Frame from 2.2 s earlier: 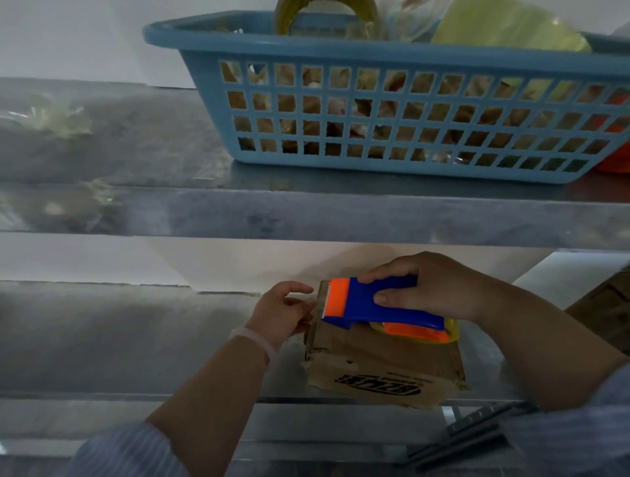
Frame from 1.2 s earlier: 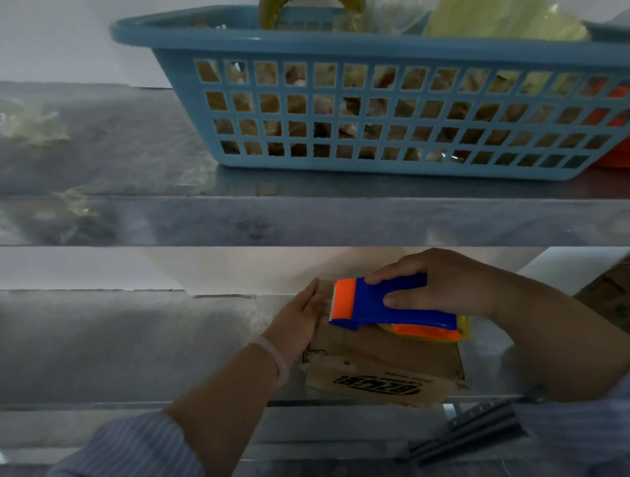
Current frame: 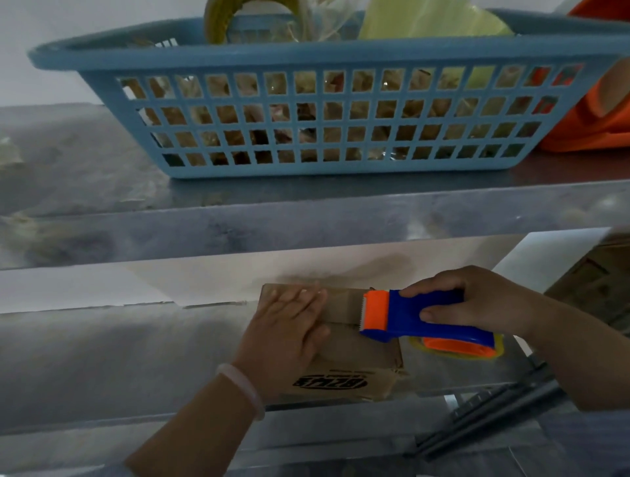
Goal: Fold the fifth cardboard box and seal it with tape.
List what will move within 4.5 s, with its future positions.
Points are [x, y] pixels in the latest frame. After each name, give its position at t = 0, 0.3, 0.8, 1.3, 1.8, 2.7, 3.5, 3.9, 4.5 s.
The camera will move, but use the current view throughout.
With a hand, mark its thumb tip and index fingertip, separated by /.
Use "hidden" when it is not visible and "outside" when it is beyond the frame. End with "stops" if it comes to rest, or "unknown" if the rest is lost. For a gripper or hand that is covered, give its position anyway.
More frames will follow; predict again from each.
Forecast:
blue and orange tape dispenser: [430, 322] [430, 322] [457, 331] [508, 345] [469, 336] [453, 338] stops
left hand: [326, 322]/[324, 289] [331, 333]/[333, 299] [325, 329]/[337, 292] [327, 328]/[336, 290] [326, 328]/[335, 292] [329, 328]/[336, 291] [328, 337]/[333, 312] [296, 340]/[307, 315] [278, 324]/[260, 285]
right hand: [417, 312]/[402, 290] [419, 313]/[405, 291] [459, 318]/[434, 298] [495, 323]/[473, 312] [466, 325]/[452, 297] [414, 318]/[404, 299] [341, 350]/[337, 315] [344, 361]/[355, 322] [374, 339]/[394, 298]

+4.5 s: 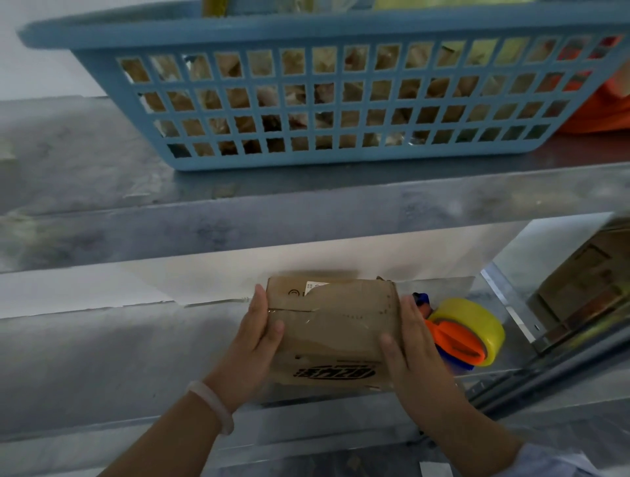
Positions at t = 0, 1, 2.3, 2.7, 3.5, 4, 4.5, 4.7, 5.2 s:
small brown cardboard box: [333, 331] [348, 345] [337, 327] stops
blue and orange tape dispenser: [457, 331] [457, 331] [462, 339] [505, 325] [479, 376] [465, 392] [459, 380] [458, 373] [461, 381]
left hand: [283, 321]/[263, 281] [326, 408]/[320, 335] [473, 338]/[471, 346] [484, 321]/[484, 319] [385, 314]/[403, 329] [315, 325]/[320, 321] [376, 331]/[393, 348] [376, 340]/[390, 344] [348, 328]/[356, 341]
right hand: [382, 332]/[400, 291] [394, 323]/[419, 301] [460, 368]/[471, 335] [526, 337]/[488, 322] [501, 374]/[486, 346] [488, 390]/[465, 361] [484, 374]/[464, 346] [487, 371]/[464, 341] [486, 383]/[458, 346]

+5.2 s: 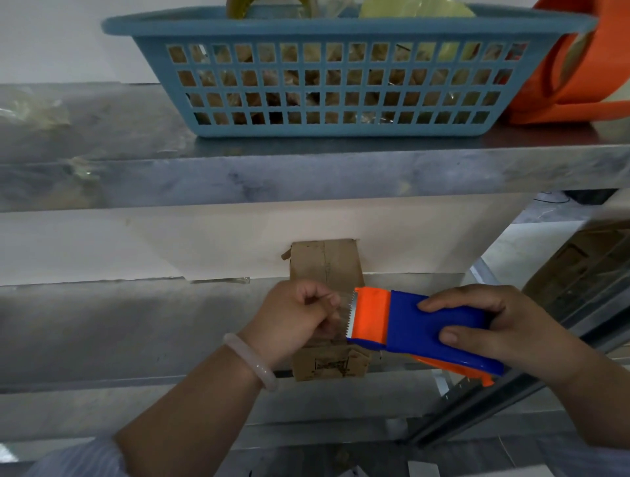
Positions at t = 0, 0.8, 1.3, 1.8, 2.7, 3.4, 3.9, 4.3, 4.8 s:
blue and orange tape dispenser: [423, 329] [433, 343] [433, 342] [456, 342] [435, 348] [432, 315] [428, 311] stops
left hand: [336, 296]/[342, 307] [276, 334]/[284, 344] [314, 316]/[320, 300] [352, 345]/[354, 331] [355, 343]/[356, 330] [355, 344]/[356, 328] [355, 345]/[357, 329] [337, 345]/[342, 326] [306, 336]/[294, 288]
right hand: [445, 332]/[426, 306] [446, 346]/[428, 325] [440, 336]/[428, 325] [469, 348]/[445, 323] [419, 336]/[409, 318] [420, 358]/[408, 321] [373, 327]/[357, 311] [352, 341]/[347, 312] [366, 340]/[367, 297]

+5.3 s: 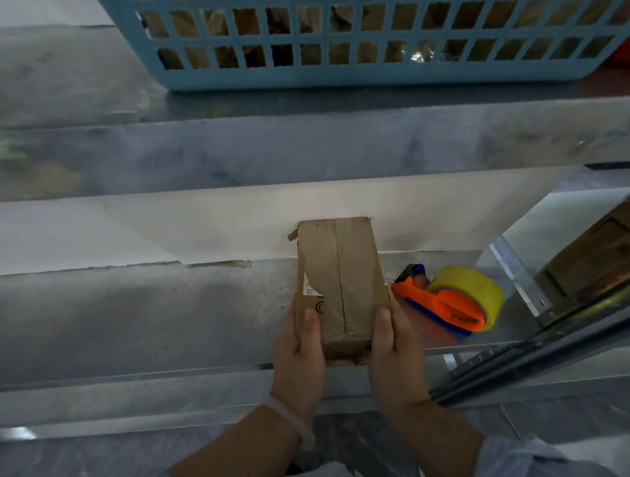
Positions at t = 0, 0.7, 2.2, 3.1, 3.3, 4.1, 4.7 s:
small brown cardboard box: [341, 291] [347, 304] [328, 293] stops
blue and orange tape dispenser: [448, 299] [448, 299] [448, 299] [474, 311] [509, 312] [487, 297] [467, 305]
left hand: [311, 308]/[318, 291] [290, 304]/[287, 282] [322, 336]/[299, 280] [481, 306]/[480, 313] [499, 306]/[492, 305] [404, 239]/[415, 258] [391, 267]/[395, 273]
right hand: [380, 307]/[380, 283] [379, 312]/[385, 285] [421, 282]/[430, 250] [529, 316]/[516, 294] [535, 313]/[489, 306] [507, 293]/[493, 243] [490, 314]/[472, 264]

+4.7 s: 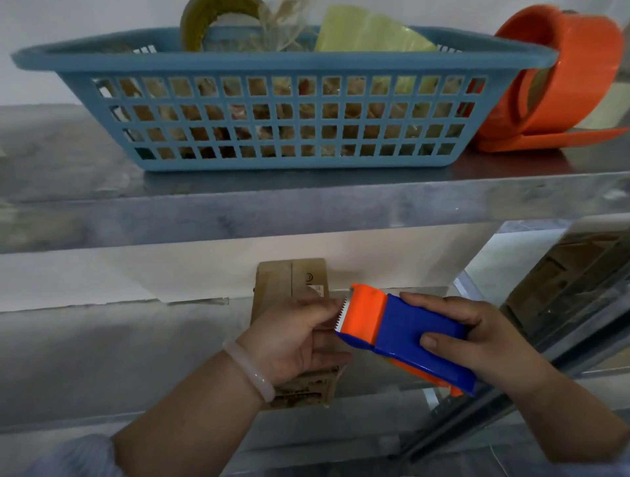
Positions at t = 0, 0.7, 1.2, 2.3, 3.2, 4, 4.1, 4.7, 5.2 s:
blue and orange tape dispenser: [406, 336] [395, 360] [415, 358] [407, 365] [396, 367] [433, 376] [422, 378] [414, 316] [405, 333]
left hand: [347, 303]/[353, 308] [277, 325]/[284, 334] [233, 346]/[238, 353] [235, 360]/[244, 360] [321, 373]/[323, 354] stops
right hand: [424, 344]/[407, 299] [415, 376]/[385, 321] [437, 380]/[404, 324] [414, 375]/[394, 333] [403, 375]/[382, 336] [418, 374]/[394, 337] [397, 377]/[374, 339] [413, 324]/[409, 284] [397, 385]/[396, 357]

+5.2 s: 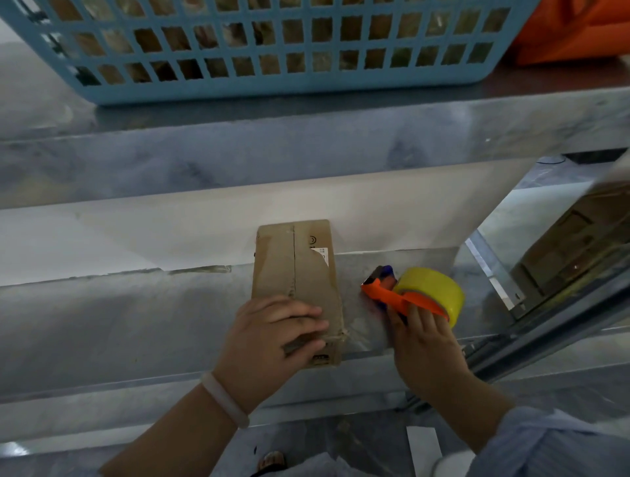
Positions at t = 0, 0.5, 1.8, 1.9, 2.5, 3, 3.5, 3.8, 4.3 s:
small brown cardboard box: [297, 290] [297, 290] [297, 293] [296, 294] [301, 291] [302, 291] [302, 289] [309, 299] [290, 319]
left hand: [324, 337]/[327, 321] [324, 340]/[323, 323] [265, 334]/[269, 290] [258, 321]/[239, 276] [258, 310]/[254, 284] [242, 308]/[257, 283] [268, 314]/[262, 286] [247, 321]/[250, 289] [244, 288]/[229, 252]
right hand: [405, 347]/[403, 319] [338, 317]/[327, 303] [338, 333]/[328, 298] [341, 325]/[340, 287] [336, 304]/[335, 280] [342, 312]/[336, 287] [338, 303]/[326, 287] [358, 298]/[342, 293] [330, 265]/[316, 262]

